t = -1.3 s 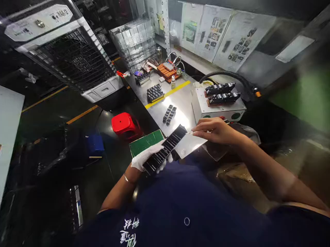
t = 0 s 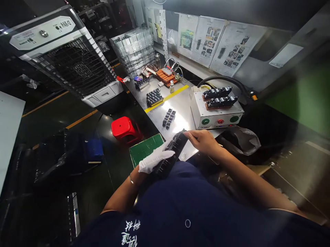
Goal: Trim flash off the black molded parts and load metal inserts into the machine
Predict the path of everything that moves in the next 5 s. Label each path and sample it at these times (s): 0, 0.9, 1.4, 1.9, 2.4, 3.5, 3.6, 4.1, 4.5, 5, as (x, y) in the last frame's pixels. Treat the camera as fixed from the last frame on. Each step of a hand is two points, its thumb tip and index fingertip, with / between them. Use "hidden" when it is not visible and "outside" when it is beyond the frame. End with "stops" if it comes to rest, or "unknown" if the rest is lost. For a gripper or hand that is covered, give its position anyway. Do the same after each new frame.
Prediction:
black molded plastic part: (171, 154) (170, 150) (174, 153) (174, 153) (174, 155) (178, 165) (179, 164) (178, 162) (179, 161) (183, 148)
slim trimming knife: (199, 139) (194, 148) (195, 153) (195, 154) (210, 150) (200, 161) (199, 161) (199, 156) (201, 156) (198, 148)
left hand: (176, 151)/(178, 139) (173, 152)/(167, 142) (178, 157)/(176, 146) (179, 157)/(172, 146) (178, 160)/(172, 149) (183, 165)/(183, 157) (185, 164)/(184, 155) (185, 159)/(184, 153) (185, 160)/(183, 152) (189, 158)/(188, 148)
right hand: (184, 132)/(191, 142) (182, 151)/(194, 152) (187, 158)/(198, 155) (188, 157)/(199, 157) (192, 150)/(200, 156) (194, 173)/(202, 164) (195, 171)/(200, 160) (193, 162)/(204, 159) (194, 162)/(202, 157) (186, 152)/(188, 153)

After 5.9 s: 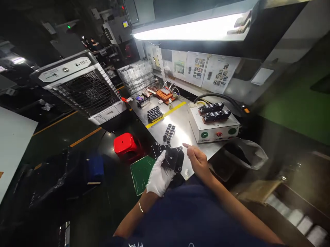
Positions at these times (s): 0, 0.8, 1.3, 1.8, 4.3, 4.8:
black molded plastic part: (169, 156) (168, 158) (168, 161) (173, 163) hidden (159, 184)
slim trimming knife: (190, 149) (189, 157) (195, 176) (196, 171) (166, 185) (166, 170)
left hand: (167, 152)/(172, 149) (165, 154)/(168, 151) (170, 165)/(169, 157) (173, 160)/(176, 159) unknown
right hand: (189, 149)/(182, 148) (190, 156)/(190, 160) (195, 177)/(193, 178) (194, 180)/(198, 176) (164, 187)/(167, 188) (162, 171)/(164, 170)

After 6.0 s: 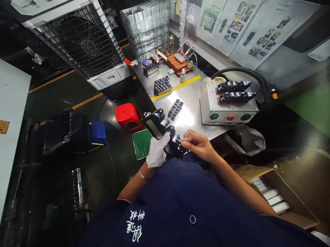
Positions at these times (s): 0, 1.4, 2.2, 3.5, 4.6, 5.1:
black molded plastic part: (164, 133) (167, 131) (175, 134) hidden (181, 145) (171, 133)
slim trimming knife: (184, 141) (183, 134) (200, 138) (189, 137) (199, 150) (194, 122)
left hand: (170, 132)/(170, 127) (166, 121)/(173, 127) (174, 128)/(181, 128) unknown
right hand: (182, 143)/(184, 146) (184, 133)/(184, 137) (193, 136)/(193, 142) (185, 138)/(190, 139) (202, 150)/(213, 155) (186, 123)/(184, 127)

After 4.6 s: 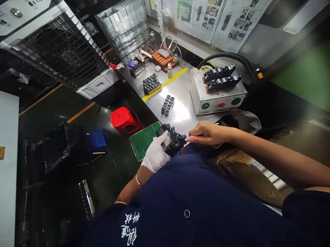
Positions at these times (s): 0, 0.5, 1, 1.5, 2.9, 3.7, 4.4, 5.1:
black molded plastic part: (172, 140) (159, 130) (155, 136) hidden (157, 136) (154, 141) (144, 136) (149, 137)
slim trimming knife: (188, 142) (178, 116) (171, 127) (170, 129) (175, 131) (180, 125) (174, 138) (182, 128)
left hand: (166, 131)/(170, 127) (156, 130)/(159, 122) (154, 136)/(156, 129) unknown
right hand: (189, 142)/(202, 145) (170, 118)/(171, 122) (170, 128)/(168, 134) (171, 127)/(168, 134) (175, 131)/(172, 138) (177, 122)/(175, 131) (173, 137)/(183, 146) (178, 131)/(176, 127)

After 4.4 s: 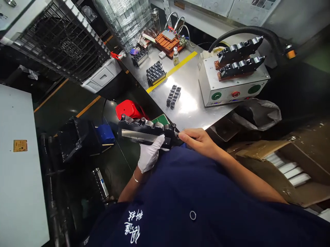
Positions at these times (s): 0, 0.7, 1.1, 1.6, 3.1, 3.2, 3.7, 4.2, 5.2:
black molded plastic part: (148, 133) (153, 134) (156, 135) (156, 133) (181, 138) (181, 131) (172, 155) (174, 155) (174, 150)
slim trimming knife: (180, 135) (190, 123) (202, 137) (203, 138) (201, 139) (200, 138) (193, 134) (188, 140) (187, 138)
right hand: (180, 134)/(191, 144) (185, 127)/(183, 122) (184, 133)/(184, 137) (182, 136)/(189, 146) (184, 146)/(179, 129) (182, 138)/(182, 123) (192, 136)/(185, 137) (193, 149)/(181, 140) (187, 138)/(192, 148)

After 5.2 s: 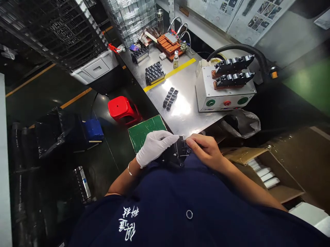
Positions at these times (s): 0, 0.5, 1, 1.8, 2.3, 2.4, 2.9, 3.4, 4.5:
black molded plastic part: (173, 152) (174, 154) (175, 153) (175, 154) (178, 159) (177, 157) (175, 155) (175, 151) (172, 149)
slim trimming knife: (187, 141) (188, 142) (194, 146) (191, 146) (193, 156) (194, 156) (193, 153) (192, 146) (206, 143)
left hand: (178, 136)/(176, 141) (179, 138)/(177, 145) (179, 137)/(175, 143) (178, 137)/(176, 142) (182, 140)/(176, 147) (182, 140)/(175, 147) (180, 138)/(175, 144) (178, 131)/(173, 142) (178, 125)/(173, 136)
right hand: (188, 140)/(191, 150) (188, 143)/(196, 155) (196, 144)/(197, 155) (192, 147)/(191, 154) (195, 154)/(202, 165) (198, 159)/(200, 166) (186, 162)/(198, 159) (188, 154)/(189, 147) (192, 140)/(189, 143)

